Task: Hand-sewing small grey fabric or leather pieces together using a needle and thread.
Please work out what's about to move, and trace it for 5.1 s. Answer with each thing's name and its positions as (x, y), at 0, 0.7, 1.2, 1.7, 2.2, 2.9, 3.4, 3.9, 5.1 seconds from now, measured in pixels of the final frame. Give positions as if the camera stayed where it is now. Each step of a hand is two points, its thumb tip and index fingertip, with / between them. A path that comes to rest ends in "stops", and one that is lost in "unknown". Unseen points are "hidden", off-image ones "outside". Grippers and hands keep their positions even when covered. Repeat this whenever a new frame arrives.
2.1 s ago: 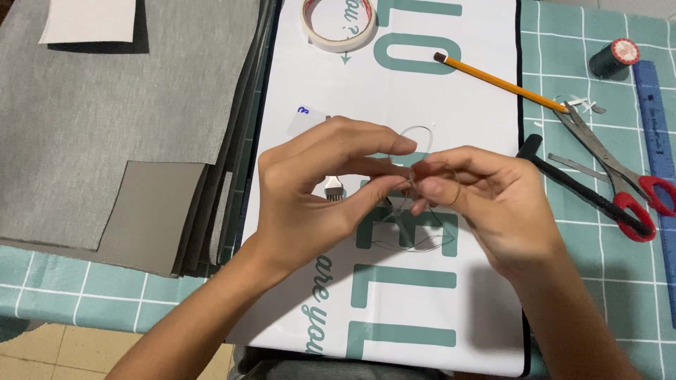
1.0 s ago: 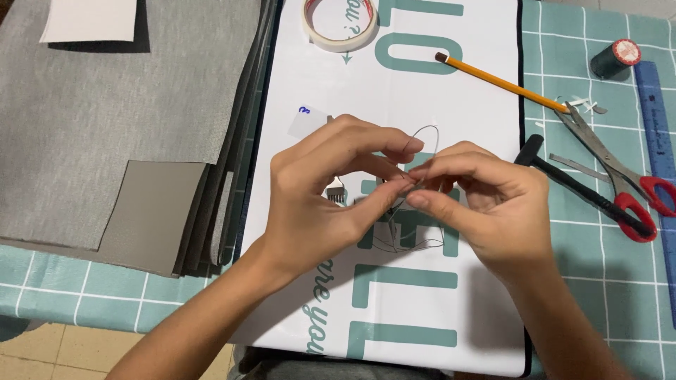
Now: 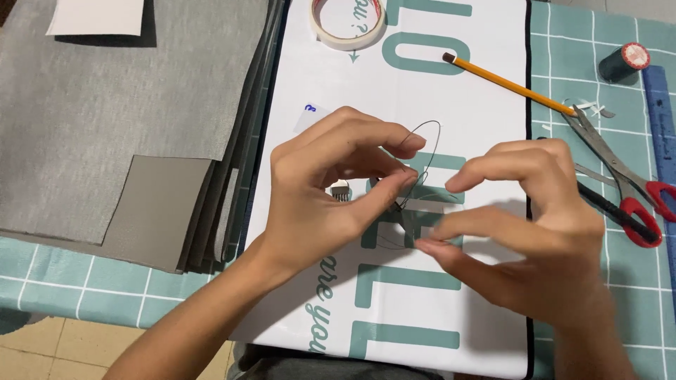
grey leather card holder: (395, 209) (404, 218) (412, 232) (425, 225) (431, 222) (425, 220) (421, 223) (420, 214) (437, 218)
needle with dark thread: (416, 190) (431, 198) (446, 200) (447, 196) (449, 202) (442, 191) (438, 194) (451, 193) (463, 189)
left hand: (415, 174)/(413, 147) (421, 184)/(431, 153) (434, 204)/(450, 170) (428, 210)/(445, 136) (442, 217)/(435, 125) (441, 206)/(432, 118) (438, 200)/(427, 123) (429, 198)/(426, 131) (434, 214)/(439, 180)
right hand: (414, 236)/(433, 226) (489, 185)/(474, 159) (471, 169)/(492, 139) (491, 172)/(502, 127) (492, 181)/(492, 141) (520, 175)/(514, 143) (445, 213)/(441, 189) (464, 187)/(469, 191) (500, 168)/(492, 184)

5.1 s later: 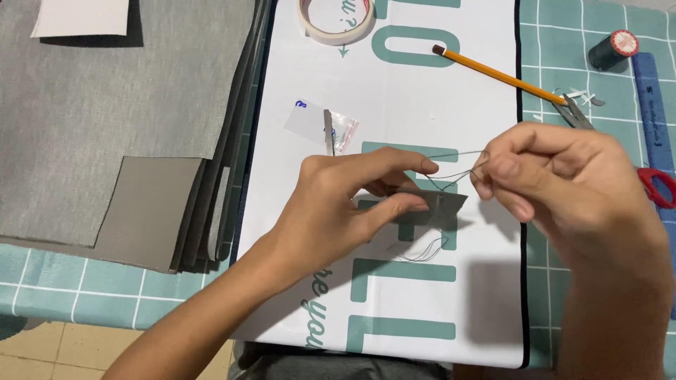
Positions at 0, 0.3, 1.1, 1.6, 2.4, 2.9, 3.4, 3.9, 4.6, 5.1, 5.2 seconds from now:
grey leather card holder: (428, 209) (426, 209) (430, 197) (424, 196) (429, 185) (416, 187) (391, 168) (375, 154) (415, 177) (419, 174) (418, 172)
needle with dark thread: (454, 179) (472, 173) (468, 161) (448, 175) (437, 164) (427, 169) (411, 189) (421, 225) (440, 278) (426, 288) (426, 288)
left hand: (425, 205)/(429, 171) (416, 199)/(428, 170) (428, 211)/(446, 165) (429, 211)/(445, 142) (410, 183)/(422, 106) (421, 185)/(391, 148) (391, 159)/(323, 112) (377, 147)/(309, 108) (422, 192)/(403, 193) (415, 192)/(391, 200) (415, 194)/(391, 202)
right hand: (490, 157)/(482, 173) (577, 161)/(540, 118) (500, 155)/(512, 95) (458, 166)/(454, 120) (439, 204)/(438, 196) (431, 198)/(430, 194) (431, 227)/(426, 236) (441, 283)/(447, 299) (437, 198)/(425, 193) (431, 223)/(421, 230) (429, 230)/(420, 241)

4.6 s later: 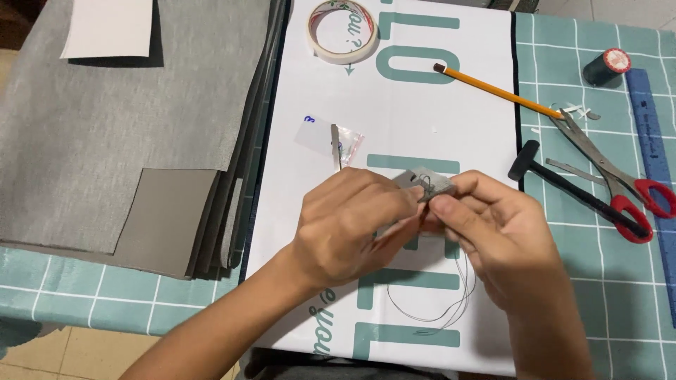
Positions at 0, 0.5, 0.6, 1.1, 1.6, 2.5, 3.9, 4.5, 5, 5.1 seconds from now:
grey leather card holder: (418, 188) (422, 185) (421, 183) (420, 188) (430, 199) (455, 155) (444, 152) (385, 139) (372, 129) (369, 134)
needle with dark thread: (444, 285) (430, 294) (429, 294) (431, 300) (459, 300) (428, 275) (421, 271) stops
left hand: (424, 201)/(407, 202) (418, 201)/(395, 208) (418, 203)/(396, 211) (421, 213)/(385, 232) (414, 273)/(392, 299) (427, 217)/(444, 184) (396, 204)/(430, 184) (418, 186)/(411, 192) (406, 174)/(398, 182) (410, 182)/(405, 180)
right hand: (439, 208)/(428, 203) (434, 231)/(425, 238) (432, 238)/(423, 248) (442, 251)/(435, 269) (454, 251)/(439, 243) (486, 196)/(475, 200) (465, 194)/(463, 211) (442, 196)/(442, 194) (426, 202)/(427, 150) (418, 205)/(423, 173)

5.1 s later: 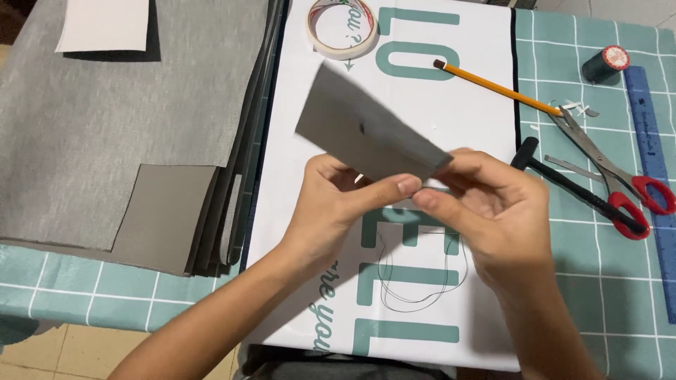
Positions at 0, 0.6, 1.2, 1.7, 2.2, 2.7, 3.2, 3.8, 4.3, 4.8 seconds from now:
grey leather card holder: (370, 132) (327, 124) (40, 14) (80, 26) (113, 35) (364, 132) (394, 163) (404, 193) (402, 215) (404, 212)
needle with dark thread: (420, 272) (407, 189) (352, 119) (323, 113) (434, 43) (505, 237) (485, 254) (455, 247) (446, 221) (447, 212)
left hand: (411, 180)/(406, 178) (385, 151)/(378, 163) (13, 0)/(47, 8) outside (139, 4)/(150, 11) (419, 173)/(404, 184) (447, 226)/(314, 69) (417, 193)/(428, 183) (417, 190)/(420, 198) (419, 190)/(417, 198)
right hand: (418, 203)/(424, 171) (413, 194)/(406, 195) (483, 186)/(474, 185) (515, 196)/(505, 187) outside (631, 172)/(628, 181) (462, 208)/(450, 200) (476, 180)/(464, 173) (463, 188)/(458, 191) (465, 189)/(462, 190)

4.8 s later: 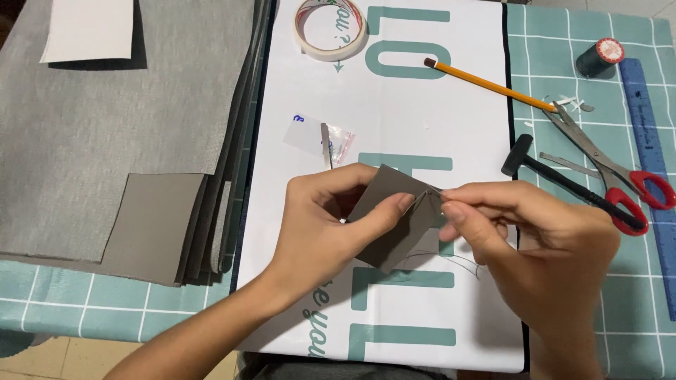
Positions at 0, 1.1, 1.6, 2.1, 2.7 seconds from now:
grey leather card holder: (393, 218) (327, 137) (331, 149) (365, 176) (396, 208)
needle with dark thread: (438, 216) hidden hidden hidden (425, 191)
left hand: (408, 196)/(407, 203) (313, 105)/(311, 111) (329, 114)/(330, 116) (365, 153)/(366, 150) (402, 188)/(405, 181)

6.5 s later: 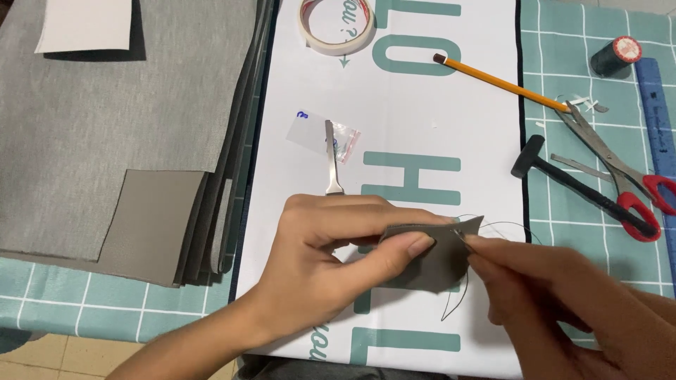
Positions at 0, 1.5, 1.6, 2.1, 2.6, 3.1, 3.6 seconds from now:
grey leather card holder: (431, 255) (416, 247) (417, 249) (413, 249) (420, 244) stops
needle with dark thread: (465, 243) hidden hidden hidden (439, 267) (443, 242) (449, 248)
left hand: (423, 240)/(445, 225) (392, 306)/(425, 309) (394, 299)/(423, 306) (375, 307)/(424, 301) (423, 255)/(419, 237) (411, 228)/(416, 209) (420, 238)/(429, 224)
right hand: (579, 231)/(562, 232) (470, 293)/(471, 288) (470, 295)/(465, 295) (467, 292)/(446, 284) (469, 258)/(465, 248) (461, 247)/(453, 240) (455, 248)/(451, 251)

